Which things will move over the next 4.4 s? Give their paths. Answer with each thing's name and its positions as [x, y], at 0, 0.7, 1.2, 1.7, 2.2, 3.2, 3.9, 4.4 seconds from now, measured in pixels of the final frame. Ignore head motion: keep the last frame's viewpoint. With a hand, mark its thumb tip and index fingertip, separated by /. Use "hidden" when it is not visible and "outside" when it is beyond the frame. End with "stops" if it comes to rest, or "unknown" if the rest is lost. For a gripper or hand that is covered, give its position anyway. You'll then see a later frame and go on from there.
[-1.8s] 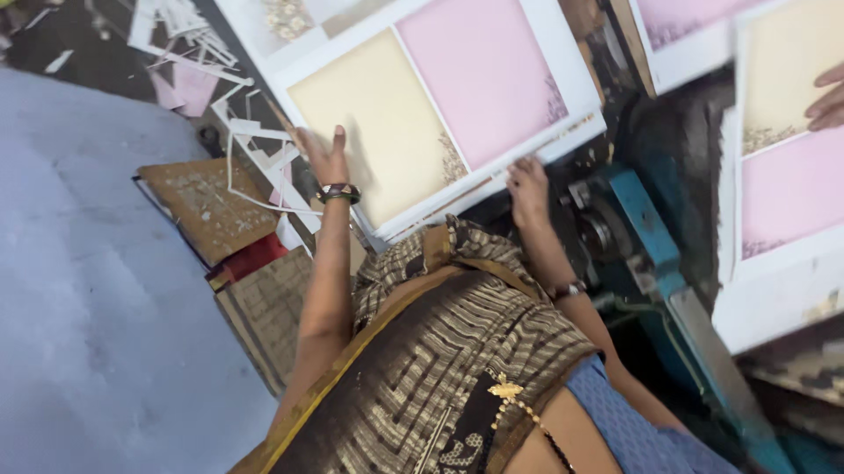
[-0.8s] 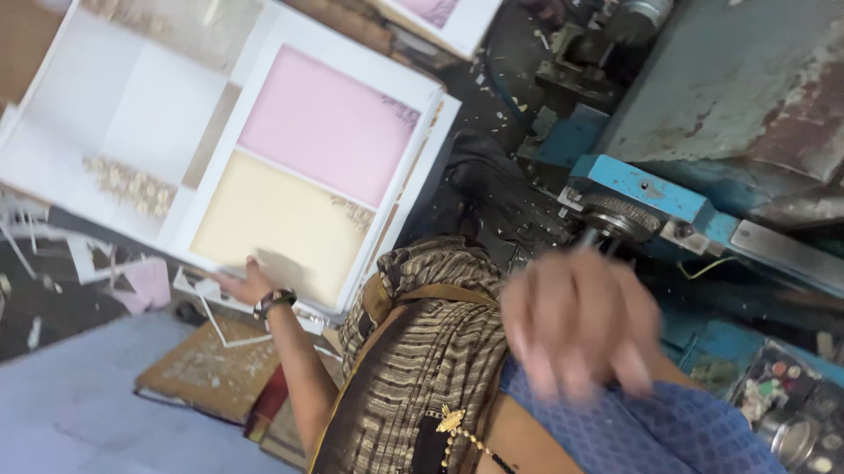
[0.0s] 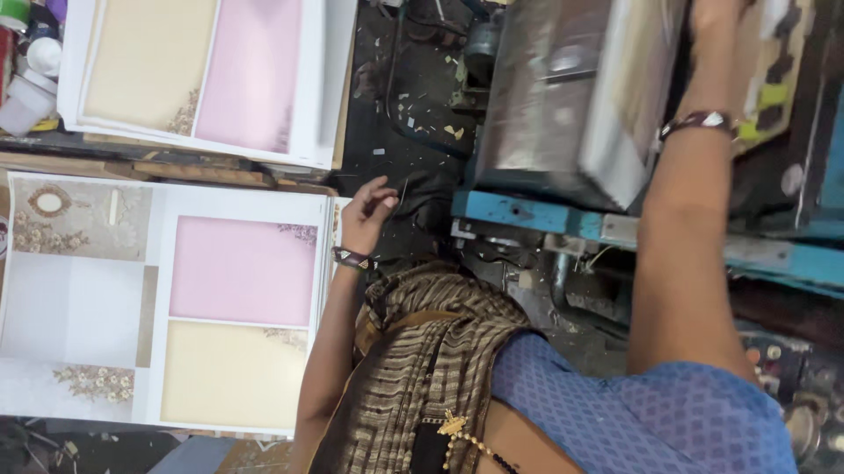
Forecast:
pink and cream printed sheet: [640, 86] [315, 123] [156, 307] [156, 311] [141, 317] hidden hidden hidden
pink and cream printed sheet: [211, 53] [211, 53] [211, 53] [211, 53] [211, 53] [154, 233] [160, 300] [136, 313]
left hand: [389, 198]/[382, 175] [213, 231]/[188, 217] [217, 394]/[193, 402] [208, 393]/[181, 414] [348, 186]/[336, 163] [177, 407]/[147, 402] [226, 395]/[193, 411] [309, 201]/[297, 175]

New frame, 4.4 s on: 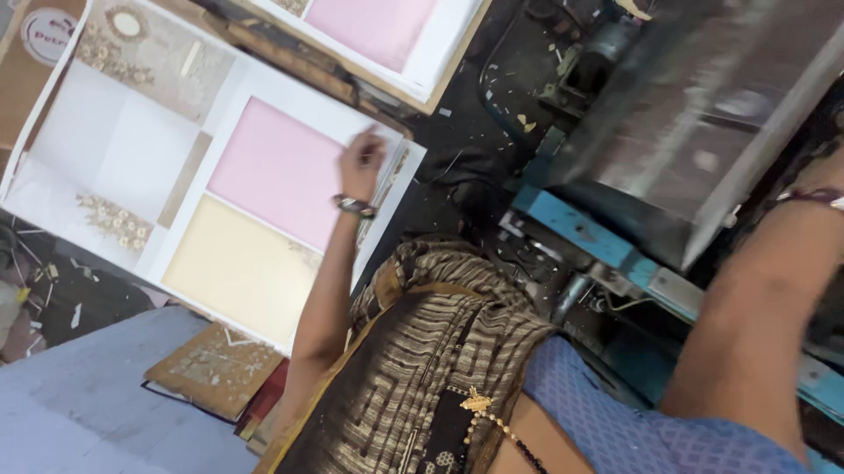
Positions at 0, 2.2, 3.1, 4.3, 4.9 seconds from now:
pink and cream printed sheet: [363, 26] hidden [178, 134] [179, 181] [179, 181]
pink and cream printed sheet: hidden outside outside hidden [491, 140]
left hand: [376, 144]/[376, 116] [411, 130]/[406, 105] [186, 285]/[168, 274] [330, 157]/[314, 129] [412, 97]/[399, 69]

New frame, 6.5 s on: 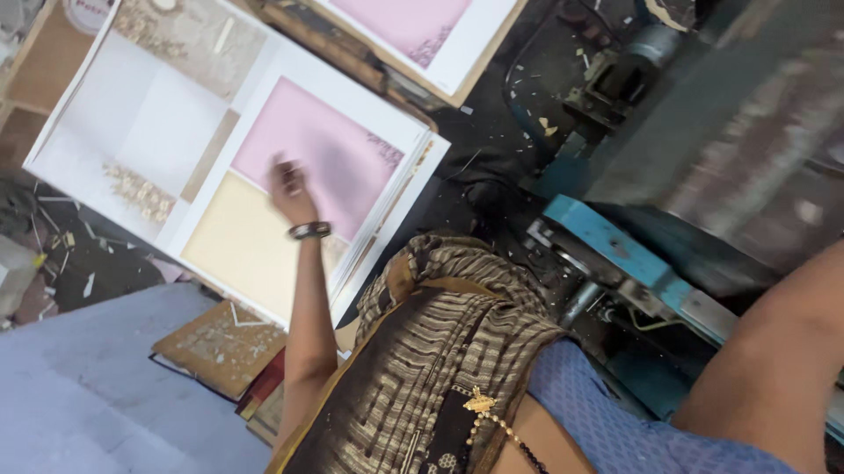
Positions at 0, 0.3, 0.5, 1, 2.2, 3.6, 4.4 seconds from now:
pink and cream printed sheet: hidden [780, 53] [599, 137] [212, 133] [215, 158] hidden hidden
pink and cream printed sheet: [409, 24] [409, 24] [409, 24] [409, 24] hidden [237, 127] [199, 147]
left hand: [300, 164]/[277, 143] [493, 123]/[486, 97] [478, 99]/[459, 75] [217, 255]/[198, 241] [351, 146]/[344, 126] [259, 257]/[241, 250] [345, 138]/[334, 118]

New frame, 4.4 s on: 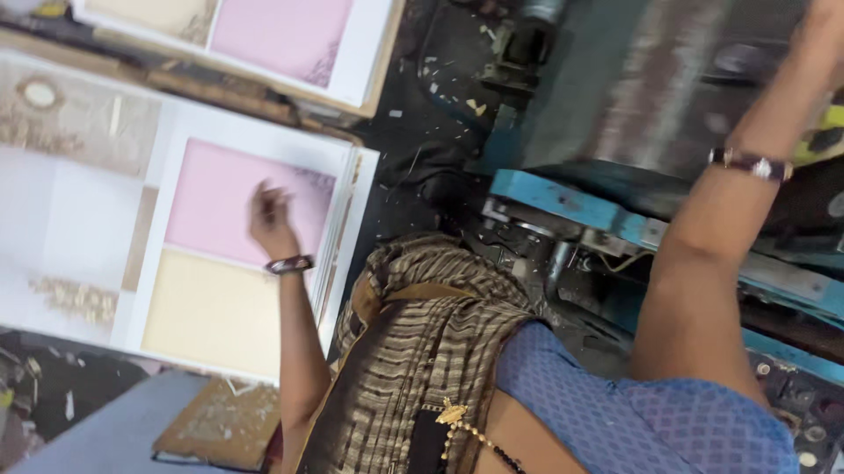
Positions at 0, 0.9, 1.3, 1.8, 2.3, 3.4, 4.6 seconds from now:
pink and cream printed sheet: hidden [297, 91] [126, 235] [157, 230] [150, 239] hidden hidden
pink and cream printed sheet: [237, 26] [237, 26] hidden hidden hidden [120, 244] [151, 240]
pink and cream printed sheet: hidden hidden [261, 16] [261, 16] [261, 16] hidden [683, 69]
left hand: [282, 196]/[265, 180] [215, 217]/[189, 193] [214, 336]/[191, 334] [215, 331]/[180, 345] [303, 172]/[284, 150] [203, 341]/[183, 339] [377, 126]/[358, 99]
right hand: outside [369, 223]/[366, 170] [326, 254]/[300, 210] [391, 191]/[384, 174] unknown

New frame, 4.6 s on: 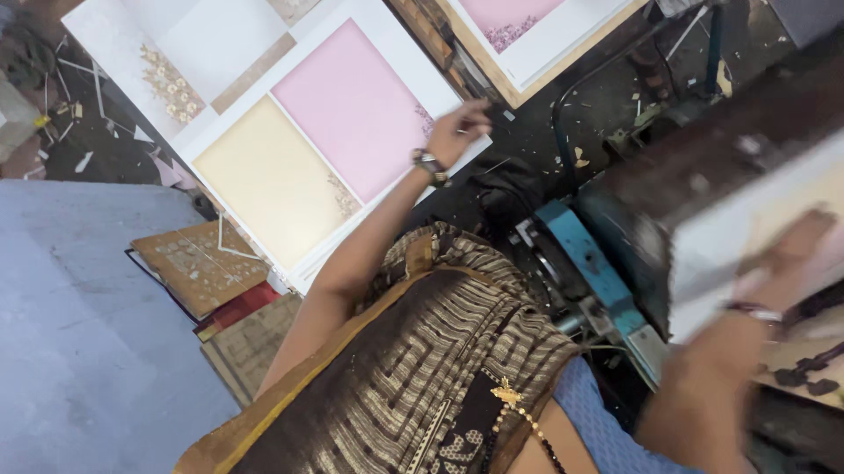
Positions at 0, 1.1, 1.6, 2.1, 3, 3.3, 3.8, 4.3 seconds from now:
pink and cream printed sheet: [785, 250] [245, 91] [260, 81] [260, 83] hidden hidden hidden hidden
pink and cream printed sheet: [521, 20] hidden hidden hidden [258, 20] [245, 77] [262, 77] [262, 77]
left hand: [499, 118]/[501, 85] [243, 182]/[219, 175] [231, 182]/[192, 172] [503, 128]/[510, 102] [222, 168]/[205, 152] [249, 186]/[234, 175] [239, 190]/[205, 177] [469, 107]/[473, 73]
right hand: [800, 207]/outside [372, 176]/[375, 135] [491, 127]/[489, 122] outside [370, 165]/[387, 111] [368, 179]/[378, 134] [601, 113]/[602, 101] unknown

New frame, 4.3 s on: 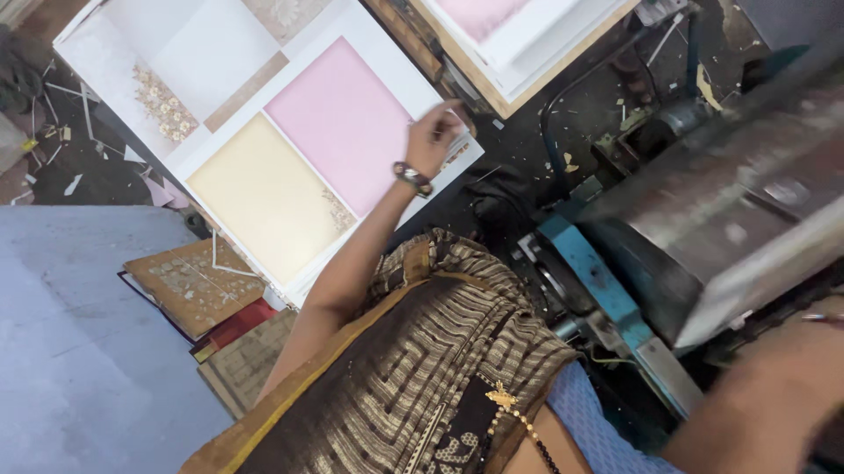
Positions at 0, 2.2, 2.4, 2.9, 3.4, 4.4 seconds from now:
pink and cream printed sheet: [494, 20] hidden [788, 149] [426, 47] [242, 102] [256, 105]
left hand: [457, 123]/[460, 90] [454, 122]/[454, 87] [533, 111]/[527, 83] [295, 119]/[277, 84] [235, 199]/[207, 187] [480, 134]/[482, 103]

